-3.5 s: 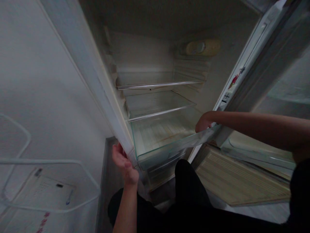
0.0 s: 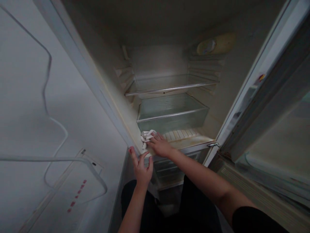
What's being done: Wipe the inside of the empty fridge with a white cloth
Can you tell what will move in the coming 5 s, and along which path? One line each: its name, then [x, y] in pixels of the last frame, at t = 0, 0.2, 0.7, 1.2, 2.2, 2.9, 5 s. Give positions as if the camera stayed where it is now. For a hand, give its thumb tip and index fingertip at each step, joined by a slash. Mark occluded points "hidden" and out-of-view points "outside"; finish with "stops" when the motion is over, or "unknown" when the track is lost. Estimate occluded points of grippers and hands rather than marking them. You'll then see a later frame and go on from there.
white cloth: [148, 137] [144, 132] [194, 116] [165, 130] [173, 138] [206, 134] [201, 141]
left hand: [149, 157]/[150, 153] [150, 158]/[149, 153] [148, 158]/[148, 154] [149, 157]/[149, 154] [149, 160]/[150, 157] [149, 148]/[138, 137] unknown
right hand: [152, 145]/[147, 140] [144, 139]/[142, 138] [190, 119]/[199, 110] [159, 138]/[167, 127] [173, 143]/[172, 138] [194, 142]/[195, 135] [196, 153]/[191, 145]

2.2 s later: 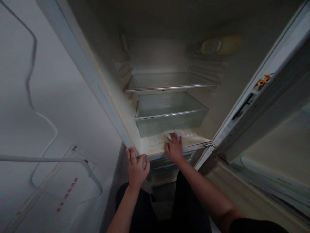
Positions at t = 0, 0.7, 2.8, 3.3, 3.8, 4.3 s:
white cloth: [170, 137] [204, 134] [198, 140] [198, 141] [191, 175] [198, 193]
left hand: [147, 159]/[148, 156] [147, 147]/[136, 136] unknown
right hand: [171, 142]/[170, 136] [192, 141]/[193, 134] [193, 152]/[189, 144] [194, 152]/[190, 144] [202, 164]/[197, 158] [207, 187]/[203, 181]

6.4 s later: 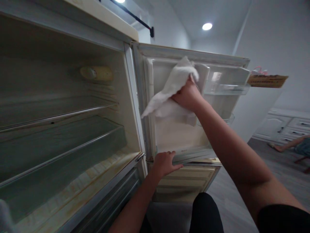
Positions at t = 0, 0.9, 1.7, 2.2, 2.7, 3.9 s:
white cloth: hidden [169, 106] [168, 112] [168, 112] [152, 106] [154, 105]

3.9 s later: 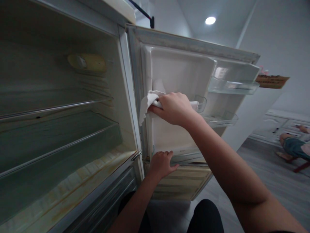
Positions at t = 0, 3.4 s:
white cloth: [152, 102] [229, 55]
fridge door with clear racks: [189, 100] [186, 106]
left hand: [178, 166]/[172, 154] [170, 174]/[169, 163]
right hand: [148, 107]/[158, 104] [219, 69]/[211, 65]

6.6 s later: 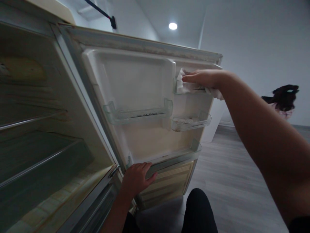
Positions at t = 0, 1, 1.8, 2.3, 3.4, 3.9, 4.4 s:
white cloth: [191, 83] [190, 84] [188, 81] [194, 86] [207, 97] [218, 93] [205, 94]
right hand: [178, 78]/[186, 86] [179, 80]/[185, 84] [174, 80]/[176, 82] unknown

